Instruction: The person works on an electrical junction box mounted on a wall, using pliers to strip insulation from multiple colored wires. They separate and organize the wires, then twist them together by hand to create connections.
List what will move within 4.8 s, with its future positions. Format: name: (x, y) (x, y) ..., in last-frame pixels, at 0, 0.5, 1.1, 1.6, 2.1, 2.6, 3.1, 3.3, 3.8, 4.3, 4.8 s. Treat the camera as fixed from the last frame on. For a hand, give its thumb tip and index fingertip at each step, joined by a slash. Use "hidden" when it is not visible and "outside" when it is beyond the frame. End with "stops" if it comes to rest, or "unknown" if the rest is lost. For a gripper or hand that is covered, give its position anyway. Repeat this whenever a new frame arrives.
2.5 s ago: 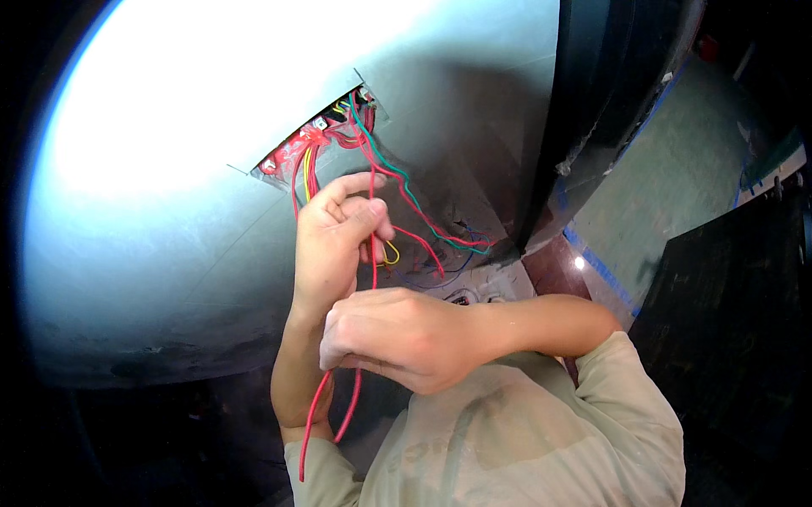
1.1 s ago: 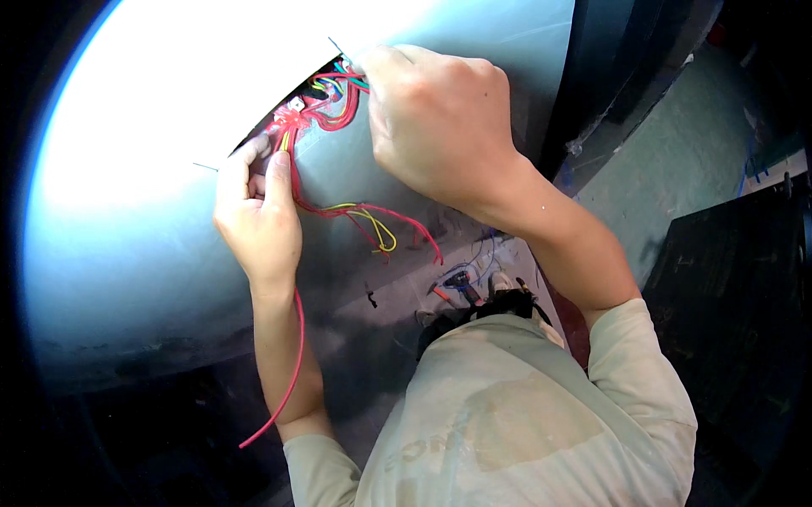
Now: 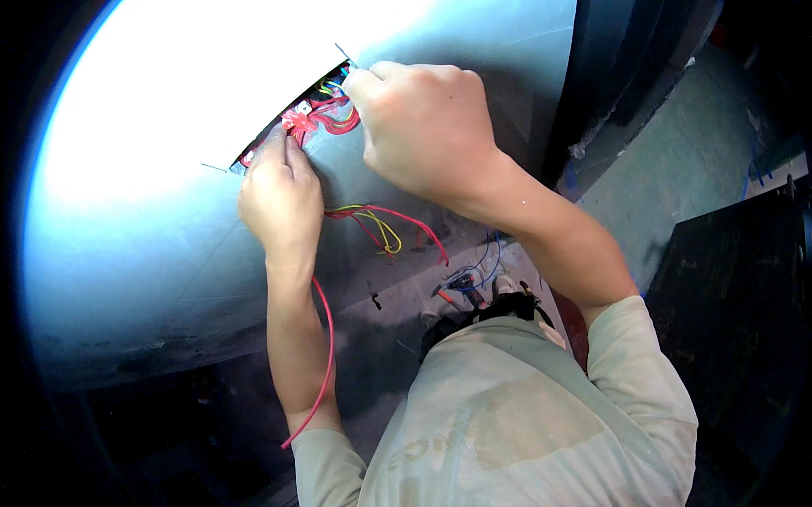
bundle of red wires: (325, 213) (330, 217) (333, 218) (331, 222) (327, 221) (355, 219) (353, 224) (320, 226) (305, 218) (299, 223) (290, 218)
pair of yellow wires: (368, 214) (360, 220) (359, 221) (357, 224) (358, 220) (368, 233) (372, 232) (344, 220) stops
left hand: (289, 139)/(283, 127) (285, 137)/(286, 127) (292, 141)/(296, 150) (310, 142)/(319, 141) (300, 140)/(309, 131) (307, 125)/(312, 132) (296, 157)/(281, 166) (282, 184)/(266, 194) (267, 193)/(258, 199) (268, 207)/(263, 201) (238, 256)/(230, 229)
right hand: (376, 112)/(372, 100) (359, 120)/(345, 111) (357, 117)/(341, 110) (357, 118)/(343, 108) (357, 121)/(347, 110) (360, 112)/(357, 104) (369, 114)/(358, 97) (374, 139)/(358, 113) (358, 133)/(337, 116) (400, 147)/(376, 119) (371, 138)/(335, 117)

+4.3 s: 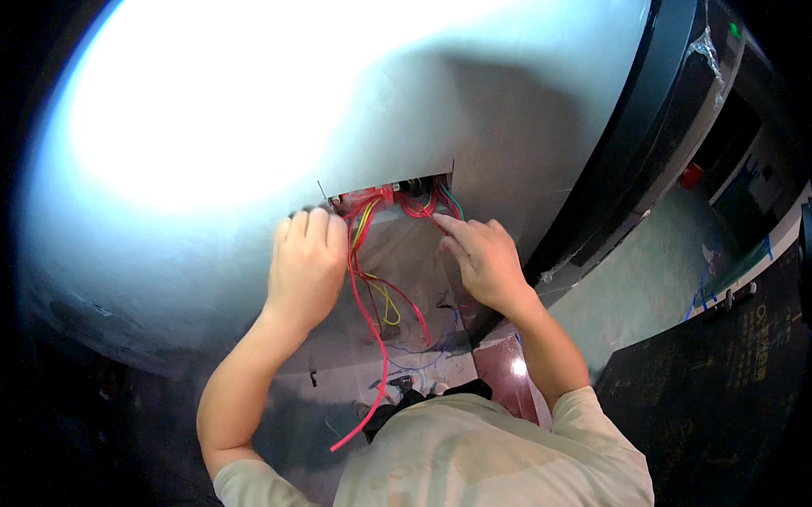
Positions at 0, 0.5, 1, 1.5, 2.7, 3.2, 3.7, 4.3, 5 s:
bundle of red wires: (353, 266) (350, 259) (351, 261) (351, 259) (346, 263) (349, 256) (351, 258) (353, 259) (339, 257)
left hand: (330, 243)/(331, 236) (288, 270)/(294, 244) (242, 299)/(255, 269) (219, 313)/(232, 287) (335, 230)/(342, 216) (319, 239)/(330, 224) (334, 245)/(339, 229) (347, 251)/(339, 238) (336, 232)/(332, 226)
right hand: (445, 239)/(437, 215) (431, 226)/(417, 202) (426, 213)/(416, 197) (437, 233)/(435, 208) (423, 242)/(425, 215) (423, 261)/(419, 219) (428, 245)/(419, 208) (422, 237)/(420, 210) (435, 226)/(428, 212)

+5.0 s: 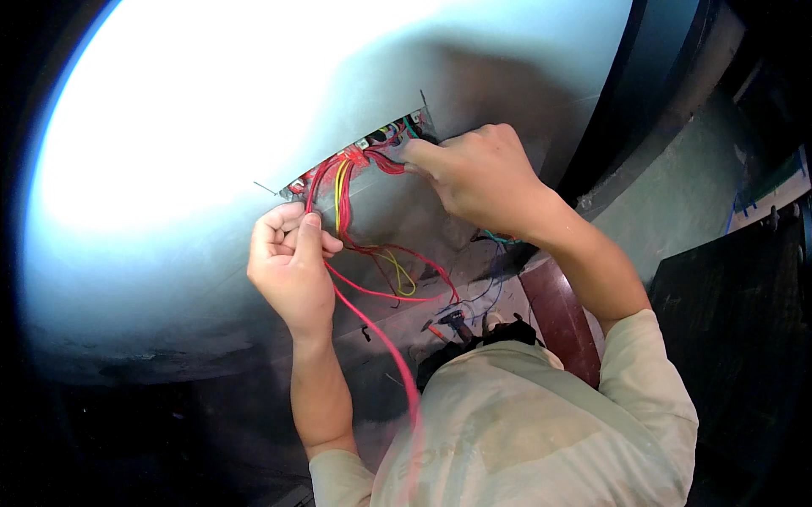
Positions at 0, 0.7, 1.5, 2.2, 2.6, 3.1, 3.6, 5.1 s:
bundle of red wires: (325, 243) (328, 248) (341, 235) (340, 231) (345, 216) (332, 242) (341, 249) (328, 263)
pair of yellow wires: (374, 251) (350, 277) (370, 293) (362, 255) (381, 259) (361, 265) (389, 258) (367, 263)
left hand: (313, 216)/(306, 210) (321, 223)/(308, 221) (335, 228)/(329, 216) (342, 233)/(334, 213) (342, 214)/(338, 213) (323, 197)/(323, 202) (342, 234)/(345, 228) (336, 262)/(325, 242)
right hand: (434, 173)/(421, 158) (411, 164)/(419, 150) (419, 183)/(414, 172) (425, 168)/(405, 157) (441, 193)/(449, 185) (406, 175)/(392, 165) (384, 163)/(378, 169) (435, 151)/(414, 147)

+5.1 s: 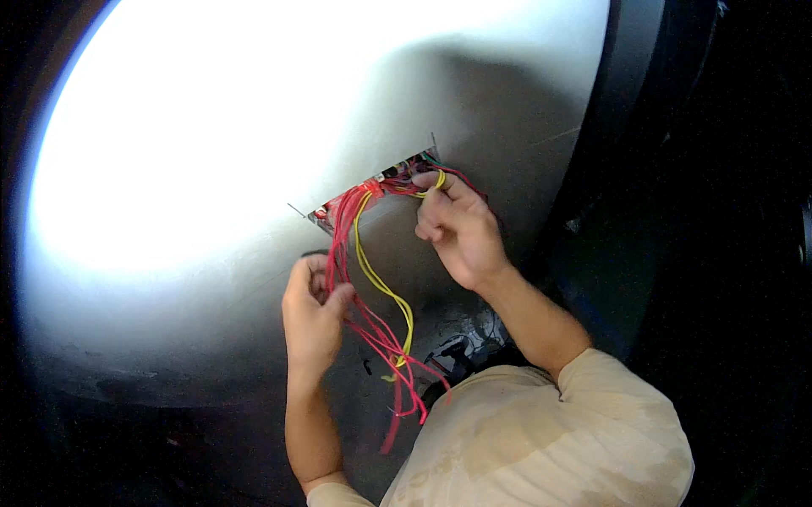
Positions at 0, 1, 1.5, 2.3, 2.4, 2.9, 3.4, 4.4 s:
bundle of red wires: (340, 285) (327, 306) (336, 304) (339, 239) (337, 242) (369, 283) (368, 286) (355, 285)
pair of yellow wires: (378, 281) (377, 280) (371, 278) (384, 277) (383, 274) (384, 271) (388, 261) (405, 270)
left hand: (347, 284)/(338, 265) (348, 322)/(332, 330) (376, 337)/(347, 319) (371, 265)/(348, 239) (366, 263)/(354, 242) (362, 256)/(365, 248) (359, 259)/(356, 256) (389, 293)/(401, 288)
right hand: (435, 182)/(416, 179) (434, 170)/(416, 175) (418, 200)/(421, 188) (425, 205)/(417, 194) (424, 203)/(418, 191) (396, 271)/(393, 259) (399, 256)/(399, 257) (453, 285)/(437, 287)

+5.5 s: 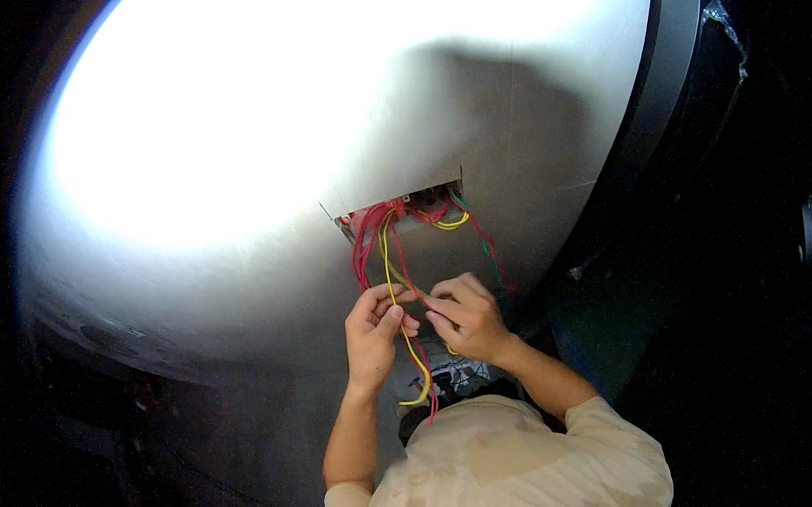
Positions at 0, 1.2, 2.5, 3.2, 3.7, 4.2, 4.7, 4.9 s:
bundle of red wires: (368, 281) (403, 298) (363, 295) stops
pair of yellow wires: (395, 294) (399, 296) (376, 282) (372, 323) (371, 277) (495, 258) (516, 236) (524, 220)
left hand: (399, 309)/(402, 290) (398, 291)/(396, 282) (371, 281)/(365, 285) (369, 395)/(364, 402) (390, 363)/(387, 354) (451, 258)/(455, 236) (507, 283)/(499, 256) (451, 264)/(448, 215)
right hand: (435, 313)/(432, 305) (439, 342)/(426, 321) (475, 210)/(461, 214) (458, 217)/(448, 213) (452, 236)/(460, 217) (524, 220)/(495, 213) (515, 225)/(491, 220) (521, 218)/(501, 209)

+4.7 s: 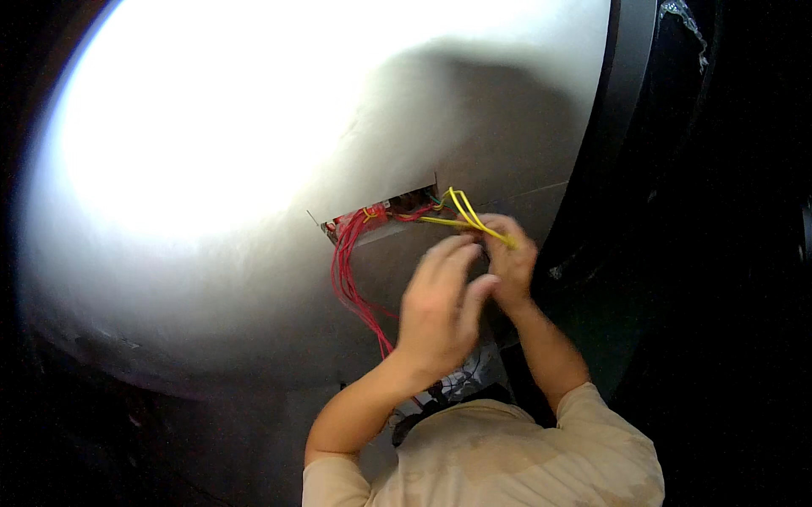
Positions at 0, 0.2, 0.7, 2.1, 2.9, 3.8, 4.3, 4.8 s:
bundle of red wires: (353, 299) (353, 299) (353, 299) (351, 275) (355, 276) (356, 277) (368, 267) (353, 278)
pair of yellow wires: (497, 236) (503, 220) (534, 273) (473, 302) stops
left hand: (486, 277)/(478, 252) (436, 263)/(430, 217) (417, 274)/(413, 256) (344, 259)/(336, 270) (362, 265)/(364, 257) (349, 253)/(350, 260) (363, 256)/(358, 252) (352, 290)/(349, 296)
right hand: (494, 224)/(472, 221) (498, 217)/(480, 210) (578, 290)/(558, 299) (417, 225)/(416, 222) (422, 214)/(415, 206) (422, 212)/(423, 210) (418, 209)/(427, 208) (409, 215)/(409, 211)

